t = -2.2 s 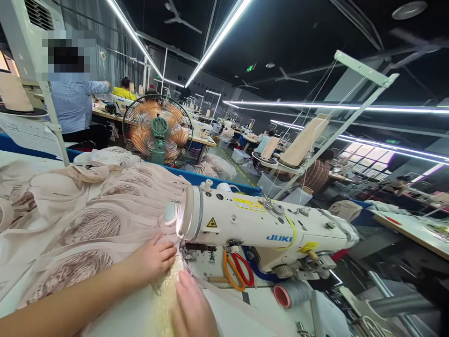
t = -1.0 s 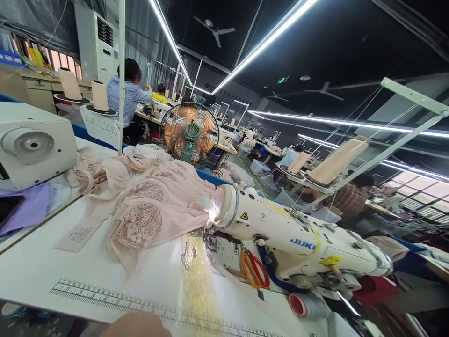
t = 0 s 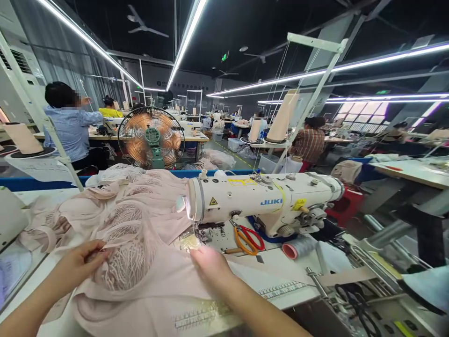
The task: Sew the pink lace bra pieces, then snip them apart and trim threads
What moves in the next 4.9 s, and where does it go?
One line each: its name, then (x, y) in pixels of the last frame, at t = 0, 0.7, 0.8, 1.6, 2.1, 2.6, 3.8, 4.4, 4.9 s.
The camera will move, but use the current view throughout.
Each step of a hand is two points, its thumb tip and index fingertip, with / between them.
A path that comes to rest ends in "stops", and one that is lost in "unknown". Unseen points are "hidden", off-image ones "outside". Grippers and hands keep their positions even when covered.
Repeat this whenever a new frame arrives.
pink lace bra piece: (137, 276) (133, 270) (133, 272) (131, 268) (133, 261) (135, 250) (123, 263) (134, 287) (136, 258)
left hand: (107, 244)/(108, 252) (193, 272)/(198, 253) (194, 272)/(197, 252) (197, 252)/(196, 238) (189, 259)/(198, 256) (185, 253)/(201, 250) (146, 254)/(161, 242) unknown
right hand: (197, 262)/(191, 262) (204, 299)/(199, 279) (207, 312)/(202, 289) (201, 303)/(195, 281) (183, 286)/(185, 257) (195, 292)/(193, 269) (143, 327)/(149, 330) (221, 277)/(217, 283) (177, 277)/(181, 255)

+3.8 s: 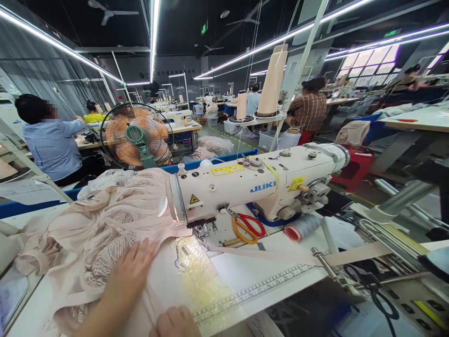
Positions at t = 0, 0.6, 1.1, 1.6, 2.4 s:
pink lace bra piece: (116, 276) (106, 322) (123, 271) (111, 272) (116, 273)
right hand: (147, 333)/(154, 335) (214, 278)/(211, 285) (174, 280)/(177, 256) (174, 307)/(167, 264) (196, 298)/(191, 268)

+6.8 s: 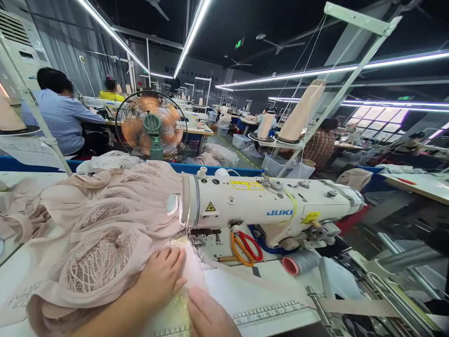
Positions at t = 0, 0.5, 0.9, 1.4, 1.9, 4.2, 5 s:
pink lace bra piece: (112, 267) (113, 264) (111, 262) (116, 254) (115, 245) (119, 269) (109, 269)
left hand: (181, 277)/(185, 253) (189, 258)/(189, 242) (187, 252)/(187, 236) (182, 264)/(193, 262) (183, 254)/(187, 254) (153, 244)/(169, 235) (180, 263)/(186, 246)
right hand: (191, 324)/(184, 299) (187, 320)/(180, 296) (178, 308)/(179, 284) (174, 302)/(174, 277) (180, 301)/(178, 281) (184, 283)/(181, 273) (170, 296)/(170, 265)

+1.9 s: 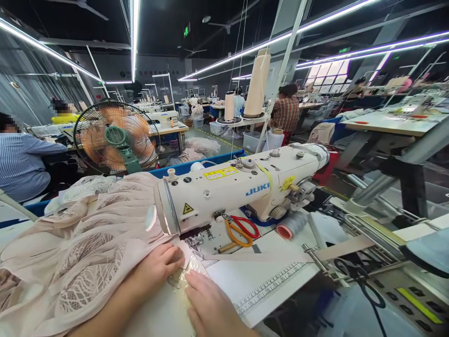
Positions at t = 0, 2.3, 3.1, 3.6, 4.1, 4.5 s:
pink lace bra piece: (102, 286) (109, 315) (90, 321) (95, 309) (96, 305) (96, 302)
left hand: (181, 264)/(186, 261) (147, 266)/(163, 249) (181, 273)/(184, 253) (182, 266)/(184, 249) (180, 265)/(183, 247) (180, 262)/(185, 259)
right hand: (189, 312)/(183, 293) (191, 291)/(187, 282) (179, 312)/(171, 279) (194, 306)/(186, 284) (199, 300)/(190, 281) (190, 304)/(188, 272)

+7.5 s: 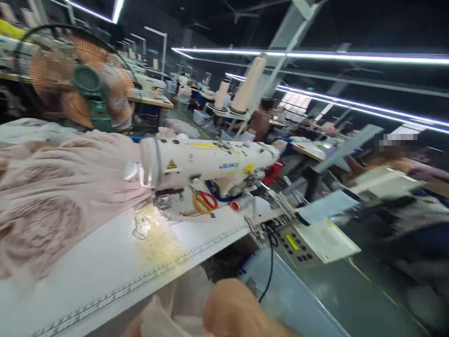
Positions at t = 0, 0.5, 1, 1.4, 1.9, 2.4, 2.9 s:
pink lace bra piece: (175, 314) (174, 266) (78, 241) (61, 243) (63, 240) (64, 236) (62, 236)
right hand: outside/(201, 313) (166, 259)/(169, 258) (154, 217)/(150, 220) (167, 246)/(162, 240) (165, 251)/(162, 239) (153, 244)/(151, 231) (154, 246)/(151, 234)

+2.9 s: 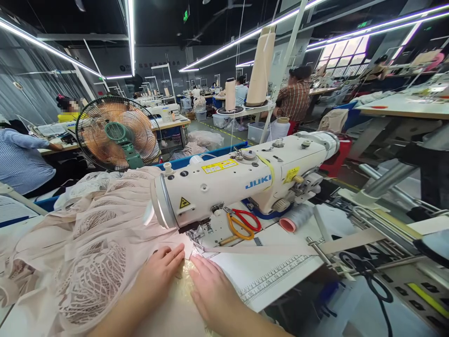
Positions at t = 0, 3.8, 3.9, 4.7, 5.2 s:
pink lace bra piece: (107, 286) (130, 308) (122, 300) (106, 309) (106, 307)
left hand: (174, 266)/(188, 254) (165, 239)/(167, 243) (167, 273)/(175, 270) (178, 265)/(185, 252) (181, 261)/(186, 250)
right hand: (190, 291)/(187, 273) (191, 282)/(188, 285) (190, 287)/(185, 285) (192, 297)/(180, 287) (195, 296)/(186, 281)

